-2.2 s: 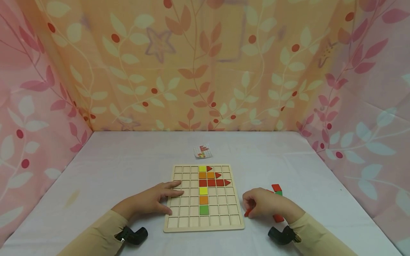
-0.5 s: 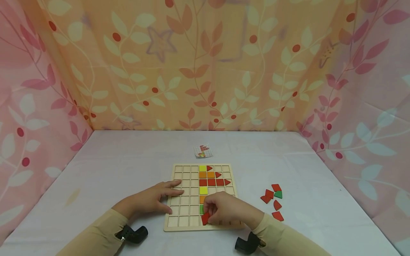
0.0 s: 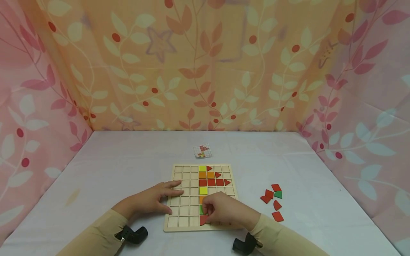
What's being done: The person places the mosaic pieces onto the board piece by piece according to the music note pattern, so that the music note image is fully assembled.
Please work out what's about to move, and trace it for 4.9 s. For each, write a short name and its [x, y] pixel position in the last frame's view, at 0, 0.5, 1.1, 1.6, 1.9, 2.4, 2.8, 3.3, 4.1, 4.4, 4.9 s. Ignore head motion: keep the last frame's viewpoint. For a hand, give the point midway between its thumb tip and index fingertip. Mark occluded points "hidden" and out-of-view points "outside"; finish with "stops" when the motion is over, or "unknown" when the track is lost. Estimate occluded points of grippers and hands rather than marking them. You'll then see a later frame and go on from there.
green quarter-circle tile: [279, 195] [279, 195] [279, 195] [279, 195] [279, 195] [279, 195] [279, 195] [278, 194] [261, 186] [245, 184] [223, 184]
right hand: [204, 220] [203, 221] [203, 219] [210, 214] [227, 202] [257, 191] [270, 192] [278, 194] [260, 188] [244, 186] [219, 189]

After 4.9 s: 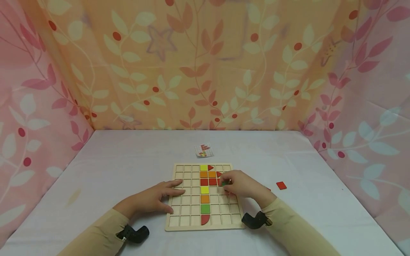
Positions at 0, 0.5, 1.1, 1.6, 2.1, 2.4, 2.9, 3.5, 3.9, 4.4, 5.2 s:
green quarter-circle tile: [225, 183] [203, 194] [197, 197] stops
red quarter-circle tile: [267, 198] [267, 198] [267, 198] [267, 198] [267, 198] [267, 198] [267, 198] [267, 198] [267, 198] [267, 198] [219, 189]
right hand: [221, 189] [201, 194] [195, 196] [193, 196] [194, 198] [195, 199] [215, 186] [253, 182] [265, 195] [270, 201] [219, 188]

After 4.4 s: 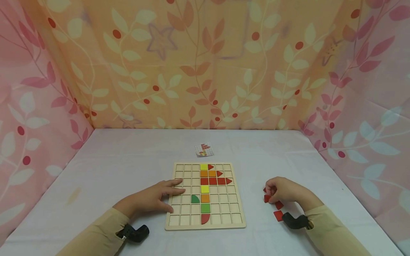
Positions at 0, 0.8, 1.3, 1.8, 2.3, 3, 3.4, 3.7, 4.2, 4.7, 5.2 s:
red quarter-circle tile: [267, 198] [219, 189] [196, 195] [186, 199] stops
right hand: [270, 200] [219, 187] [196, 193] [185, 197] [186, 198] [185, 199] [193, 193] [211, 185] [248, 181] [268, 189] [267, 193]

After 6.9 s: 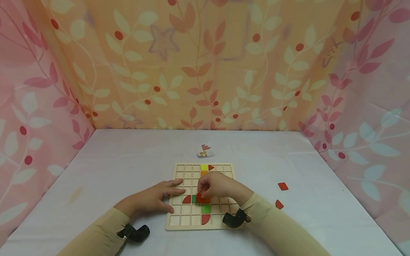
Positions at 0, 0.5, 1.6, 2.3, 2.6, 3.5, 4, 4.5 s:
red square tile: [201, 198] [196, 208] stops
red square tile: [283, 186] [283, 186] [283, 186] [283, 186] [283, 186] [284, 188] [283, 188] [256, 180]
right hand: [200, 197] [196, 206] [209, 191] [261, 177] [276, 181] [284, 191] [282, 190] [256, 180]

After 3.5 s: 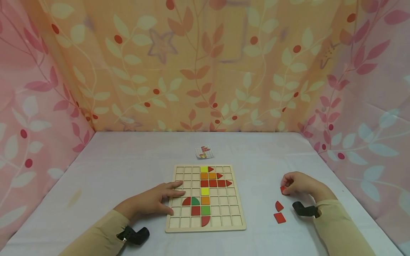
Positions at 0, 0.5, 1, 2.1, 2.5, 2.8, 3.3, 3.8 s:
red square tile: [283, 189] [283, 189] [255, 181] [193, 201] [187, 207] [185, 210] stops
right hand: [283, 192] [281, 191] [256, 181] [194, 200] [186, 206] [185, 210] [186, 209] [203, 195]

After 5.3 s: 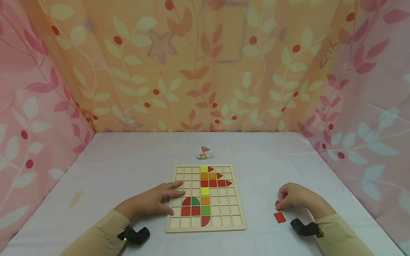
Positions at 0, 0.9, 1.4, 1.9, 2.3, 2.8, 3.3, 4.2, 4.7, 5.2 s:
red quarter-circle tile: [278, 205] [259, 193] [227, 197] [193, 210] [186, 221] stops
right hand: [281, 208] [256, 197] [224, 198] [192, 211] [181, 219] [180, 224] [180, 222] [205, 207] [242, 200] [273, 207]

